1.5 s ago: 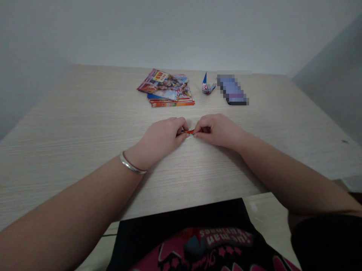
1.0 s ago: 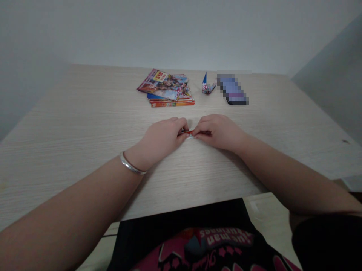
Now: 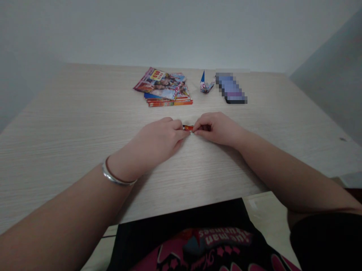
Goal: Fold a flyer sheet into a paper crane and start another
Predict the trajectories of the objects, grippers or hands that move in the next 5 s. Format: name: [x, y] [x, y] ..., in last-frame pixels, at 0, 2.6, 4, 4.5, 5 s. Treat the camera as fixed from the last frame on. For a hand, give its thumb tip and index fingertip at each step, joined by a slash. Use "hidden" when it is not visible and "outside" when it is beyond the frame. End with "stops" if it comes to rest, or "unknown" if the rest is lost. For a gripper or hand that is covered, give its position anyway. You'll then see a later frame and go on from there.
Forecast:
right hand: [197, 132]/[192, 134] [206, 129]/[208, 132] [197, 131]/[194, 131] [196, 136]/[193, 135] [197, 134]/[194, 136]

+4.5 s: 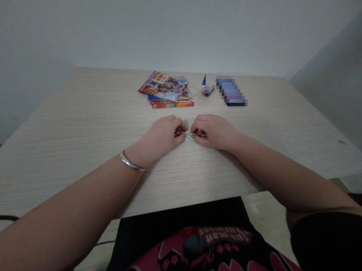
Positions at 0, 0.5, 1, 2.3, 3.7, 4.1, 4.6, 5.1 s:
right hand: [194, 136]/[192, 135] [195, 134]/[193, 135] [196, 132]/[193, 133] [200, 133]/[197, 134] [197, 132]/[196, 134] [194, 134]/[193, 134] [206, 127]/[203, 128] [202, 130]/[201, 130]

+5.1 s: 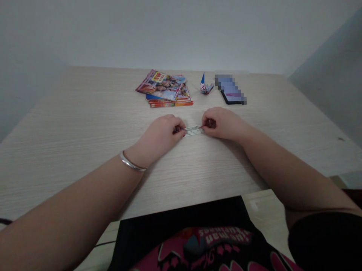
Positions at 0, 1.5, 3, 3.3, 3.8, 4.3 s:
folded white and orange flyer paper: [192, 130] [192, 125] [191, 133] [194, 131] [193, 124] [195, 121]
left hand: [184, 132]/[182, 133] [183, 127]/[181, 132] [183, 135]/[182, 139] [185, 137]/[189, 137] [189, 140]/[190, 127] [193, 146]/[193, 127]
right hand: [203, 129]/[202, 129] [197, 125]/[196, 123] [196, 133]/[194, 135] [200, 133]/[197, 133] [196, 125]/[195, 124] [206, 121]/[202, 124]

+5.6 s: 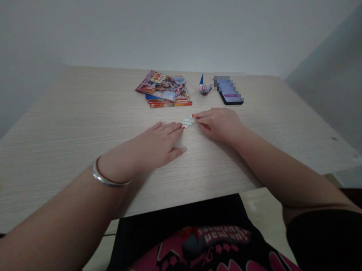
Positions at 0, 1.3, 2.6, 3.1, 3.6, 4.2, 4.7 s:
folded white and orange flyer paper: [189, 121] [189, 128] [192, 132] stops
left hand: [181, 149]/[182, 130] [183, 135]/[186, 133] [187, 132]/[186, 133] [187, 132]/[185, 132] [187, 132]/[185, 133] [187, 129]/[184, 133] [187, 129]/[183, 131]
right hand: [200, 124]/[195, 124] [195, 129]/[189, 127] [198, 132]/[195, 132] [196, 131]/[196, 132] [194, 132]/[194, 132] [192, 127]/[195, 130] [192, 127]/[196, 126]

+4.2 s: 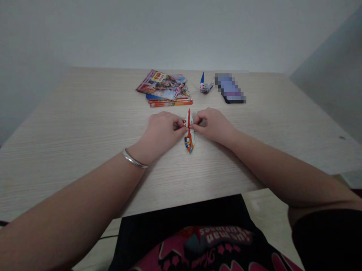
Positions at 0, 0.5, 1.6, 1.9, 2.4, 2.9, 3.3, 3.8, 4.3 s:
folded white and orange flyer paper: [189, 132] [189, 133] [188, 133] [189, 134] [190, 134] [189, 133] [189, 131] [192, 118] [191, 117]
left hand: [186, 128]/[183, 132] [186, 127]/[183, 129] [184, 127]/[185, 128] [186, 128]/[186, 127] [186, 129]/[186, 126] [185, 128]/[186, 122] [184, 127]/[184, 120] [184, 126]/[188, 117] [180, 126]/[186, 116]
right hand: [192, 126]/[195, 129] [192, 126]/[196, 124] [189, 127]/[192, 128] [190, 128]/[193, 127] [189, 130]/[193, 127] [189, 129]/[191, 124] [188, 132]/[190, 124] [196, 120]/[196, 119] [198, 119]/[190, 113]

